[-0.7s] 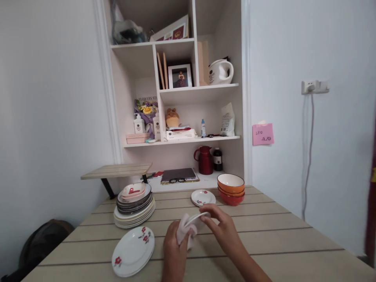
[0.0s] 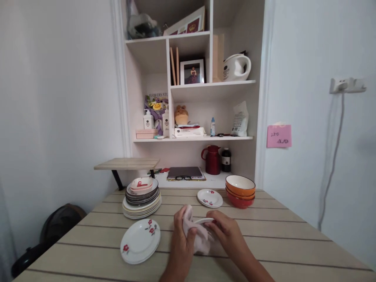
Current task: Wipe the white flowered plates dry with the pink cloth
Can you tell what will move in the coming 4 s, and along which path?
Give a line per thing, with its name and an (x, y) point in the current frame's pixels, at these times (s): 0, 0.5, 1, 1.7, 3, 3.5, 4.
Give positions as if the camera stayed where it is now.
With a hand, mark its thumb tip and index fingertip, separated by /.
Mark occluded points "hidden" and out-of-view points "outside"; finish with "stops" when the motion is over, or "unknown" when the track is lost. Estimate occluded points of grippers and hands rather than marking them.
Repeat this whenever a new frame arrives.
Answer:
white plate with red flowers: (203, 226) (204, 228) (202, 226) (204, 225) (201, 228) (199, 228) (203, 236)
pale pink cloth: (197, 232) (202, 243) (198, 237) (198, 236) (194, 231) (192, 234) (196, 235)
left hand: (191, 227)/(186, 208) (194, 228)/(193, 209) (195, 229)/(200, 223) (194, 222)/(194, 223) (193, 220)/(192, 220) (193, 222)/(191, 222) (195, 222)/(194, 225)
right hand: (207, 222)/(207, 226) (208, 223)/(207, 228) (207, 224)/(206, 227) (209, 215)/(209, 216) (210, 215)/(211, 219) (204, 225)/(204, 218) (206, 219)/(207, 222)

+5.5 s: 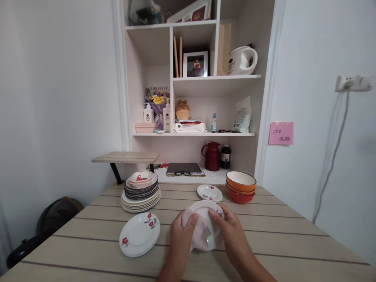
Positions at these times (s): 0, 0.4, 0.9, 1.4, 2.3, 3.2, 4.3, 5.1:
white plate with red flowers: (205, 225) (203, 223) (204, 232) (204, 227) (206, 238) (203, 224) (205, 237) (206, 228)
right hand: (211, 211)/(208, 207) (208, 213)/(207, 206) (206, 217)/(204, 219) (210, 212)/(207, 209) (206, 217)/(205, 221) (211, 209)/(206, 204) (204, 216)/(204, 220) (212, 211)/(209, 208)

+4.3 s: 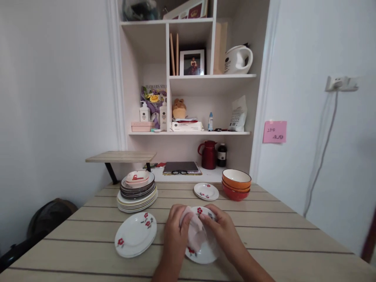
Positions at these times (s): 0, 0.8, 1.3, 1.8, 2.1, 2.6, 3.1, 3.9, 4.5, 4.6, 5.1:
white plate with red flowers: (201, 235) (202, 226) (197, 224) (199, 233) (199, 227) (199, 224) (199, 222) (198, 220) (199, 228) stops
pale pink cloth: (194, 230) (194, 225) (187, 223) (193, 227) (192, 224) (192, 224) (193, 225) (191, 221) (191, 226) stops
left hand: (189, 214)/(190, 212) (194, 212)/(192, 212) (189, 211)/(188, 210) (194, 215)/(192, 216) (192, 211)/(190, 212) (192, 210)/(191, 211) (196, 219)/(194, 212) (190, 209)/(187, 207) (193, 214)/(191, 211) (194, 215)/(192, 211) (193, 211)/(191, 211)
right hand: (200, 215)/(200, 218) (208, 209)/(205, 207) (203, 212)/(200, 205) (202, 215)/(202, 220) (205, 211)/(203, 211) (208, 208)/(206, 206) (204, 215)/(203, 218) (207, 208)/(204, 204) (202, 214)/(201, 214) (202, 215)/(202, 215) (207, 209)/(205, 212)

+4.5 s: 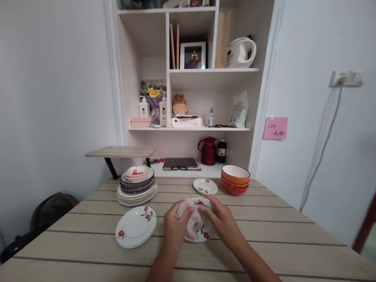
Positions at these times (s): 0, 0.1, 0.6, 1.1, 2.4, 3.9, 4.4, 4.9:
right hand: (200, 208)/(200, 207) (200, 208)/(200, 209) (206, 202)/(203, 206) (204, 201)/(200, 199) (204, 202)/(200, 197) (201, 208)/(199, 208) (203, 205)/(200, 206) (203, 203)/(199, 200)

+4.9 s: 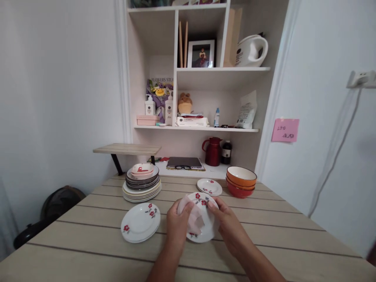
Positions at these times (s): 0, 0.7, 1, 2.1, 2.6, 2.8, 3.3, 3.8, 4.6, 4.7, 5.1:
white plate with red flowers: (200, 218) (203, 226) (202, 224) (204, 225) (203, 227) (204, 227) (204, 228) (204, 227) stops
pale pink cloth: (192, 213) (196, 220) (195, 218) (198, 219) (196, 218) (198, 220) (197, 218) stops
left hand: (193, 203)/(191, 202) (201, 209)/(198, 208) (199, 206)/(196, 208) (202, 212)/(201, 207) (196, 208)/(188, 194) (197, 208)/(198, 202) (199, 207)/(197, 207) (200, 206)/(198, 205) (198, 203)/(195, 203) stops
right hand: (209, 203)/(204, 200) (207, 207)/(208, 215) (208, 205)/(207, 212) (207, 207)/(203, 206) (205, 208)/(208, 216) (205, 208)/(207, 216) (205, 208)/(205, 214) (206, 207)/(204, 210) (207, 206)/(202, 200) (207, 206)/(202, 205) (208, 206)/(204, 208)

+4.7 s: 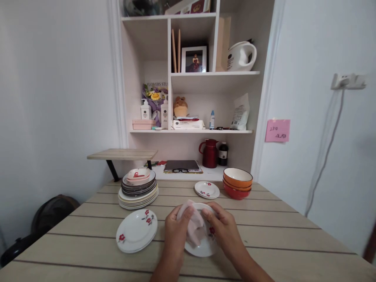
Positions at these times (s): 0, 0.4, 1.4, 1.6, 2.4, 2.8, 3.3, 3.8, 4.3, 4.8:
white plate with red flowers: (200, 230) (200, 229) (201, 220) (202, 220) (198, 222) (200, 218) (199, 223) stops
left hand: (193, 207)/(192, 208) (194, 208)/(192, 208) (190, 206)/(190, 206) (190, 207)/(190, 206) (194, 211)/(192, 209) (192, 209)/(189, 205) (195, 215)/(195, 211) (194, 208)/(191, 208) (190, 206)/(187, 205) (197, 215)/(195, 210)
right hand: (204, 210)/(199, 209) (205, 209)/(201, 212) (211, 204)/(215, 206) (212, 204)/(216, 207) (207, 209)/(208, 217) (209, 204)/(205, 202) (204, 211)/(202, 212) (206, 207)/(208, 215) (206, 208)/(204, 203) (204, 214)/(203, 217)

